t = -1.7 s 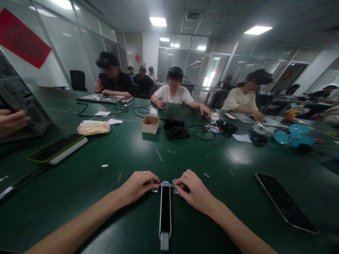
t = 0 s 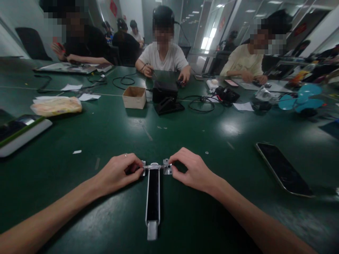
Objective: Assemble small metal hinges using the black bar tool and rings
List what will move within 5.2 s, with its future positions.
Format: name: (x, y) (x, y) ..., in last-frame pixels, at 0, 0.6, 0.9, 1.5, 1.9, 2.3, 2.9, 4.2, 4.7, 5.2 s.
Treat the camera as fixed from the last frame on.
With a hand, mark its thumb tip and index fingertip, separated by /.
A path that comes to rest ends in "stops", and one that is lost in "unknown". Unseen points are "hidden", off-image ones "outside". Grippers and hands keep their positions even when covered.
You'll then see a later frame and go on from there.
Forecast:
metal hinge plate: (167, 167) (163, 169) (162, 171) (162, 172) (162, 174) (162, 173) (159, 174) (160, 191) (160, 191) (161, 175)
left hand: (141, 170)/(140, 170) (140, 171)/(142, 170) (139, 171)/(140, 170) (140, 170)/(141, 169) (140, 171)/(141, 169) (140, 171)/(141, 170) (139, 171)/(141, 170) (137, 169)/(139, 166) (144, 187)/(150, 180) (133, 170)/(137, 168)
right hand: (173, 167)/(168, 167) (168, 170)/(165, 169) (168, 170)/(166, 169) (168, 171)/(166, 169) (168, 172)/(166, 169) (168, 171)/(166, 169) (168, 170)/(166, 168) (183, 162)/(178, 160) (149, 182)/(151, 178) (168, 169)/(165, 168)

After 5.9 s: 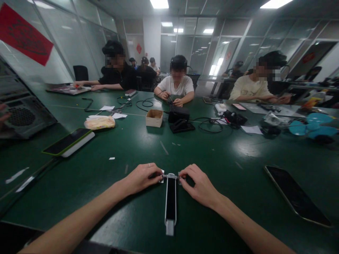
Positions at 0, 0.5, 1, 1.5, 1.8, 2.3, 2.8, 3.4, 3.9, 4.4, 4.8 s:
white-framed black bar: (171, 202) (171, 202) (171, 202) (171, 202) (171, 202) (171, 202) (171, 202) (171, 202) (171, 202) (193, 193) (242, 151)
metal hinge plate: (162, 176) (162, 175) (162, 175) (162, 176) (162, 176) (162, 176) (162, 175) (162, 176) (160, 176) (175, 174) (227, 143)
metal hinge plate: (180, 179) (180, 178) (180, 178) (180, 178) (180, 179) (180, 178) (180, 178) (180, 179) (181, 180) (189, 171) hidden
left hand: (160, 178)/(162, 176) (161, 178)/(163, 176) (160, 177)/(162, 176) (160, 178)/(163, 176) (160, 178)/(163, 175) (161, 178)/(163, 175) (161, 179)/(162, 175) (161, 179)/(162, 176) (158, 169)/(157, 170) (152, 162)/(152, 164) (152, 163)/(153, 165)
right hand: (182, 179)/(179, 179) (182, 179)/(180, 179) (182, 179)/(180, 179) (182, 179)/(180, 179) (182, 179)/(180, 179) (182, 178)/(179, 179) (182, 179)/(180, 179) (182, 179)/(179, 179) (172, 183)/(177, 179) (188, 182)/(190, 179) (237, 148)/(241, 149)

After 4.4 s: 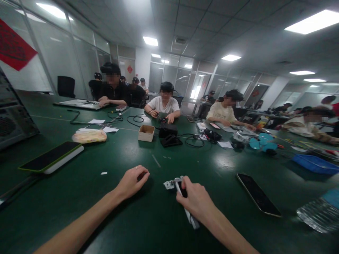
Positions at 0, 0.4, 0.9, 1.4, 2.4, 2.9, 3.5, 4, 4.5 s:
white-framed black bar: (186, 202) (221, 162) (221, 162) (221, 161) (223, 163) (225, 164) stops
metal hinge plate: (169, 185) (210, 156) (211, 154) (212, 154) stops
left hand: (148, 174)/(148, 177) (148, 176)/(149, 178) (149, 176)/(149, 178) (150, 179)/(150, 180) stops
right hand: (181, 192)/(182, 189) (217, 160)/(220, 161) (216, 155)/(215, 153) (216, 154)/(213, 153) unknown

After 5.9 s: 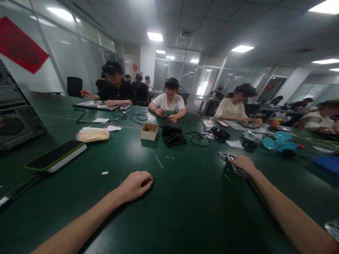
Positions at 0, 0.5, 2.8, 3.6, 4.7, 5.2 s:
white-framed black bar: (235, 166) (235, 166) (240, 162) (175, 198) (163, 206) (163, 206)
left hand: (152, 182)/(152, 183) (151, 182)/(152, 184) (151, 183)/(152, 183) (157, 190)/(156, 184) (155, 184)/(157, 185) (155, 185)/(157, 186)

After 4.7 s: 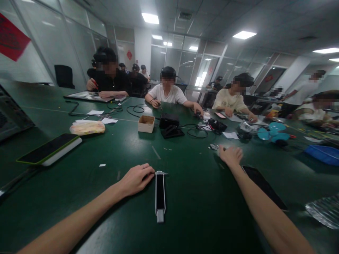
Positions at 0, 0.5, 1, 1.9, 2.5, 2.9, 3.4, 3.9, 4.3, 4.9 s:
metal hinge plate: (213, 147) (212, 147) hidden hidden (196, 173) stops
metal hinge plate: hidden (217, 148) hidden hidden (203, 171) stops
right hand: (221, 146)/(232, 146) (219, 141)/(221, 144) (207, 145)/(212, 142) (198, 160)/(198, 153) (206, 164)/(203, 155) (204, 166)/(199, 166) (206, 167)/(204, 169) (210, 168)/(210, 170) (204, 166)/(201, 167) (178, 175)/(177, 177)

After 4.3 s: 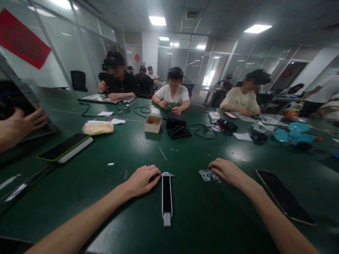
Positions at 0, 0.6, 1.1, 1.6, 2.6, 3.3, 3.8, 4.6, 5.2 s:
left hand: (159, 176)/(160, 177) (162, 178)/(163, 177) (177, 182)/(178, 183) (174, 180)/(176, 180) (163, 177)/(164, 176) stops
right hand: (213, 168)/(210, 169) (185, 176)/(184, 178) (178, 180)/(176, 184) (178, 184)/(174, 183) (180, 180)/(178, 181) (202, 166)/(198, 165) (218, 169)/(214, 169) (227, 179)/(225, 180) (228, 181)/(227, 182)

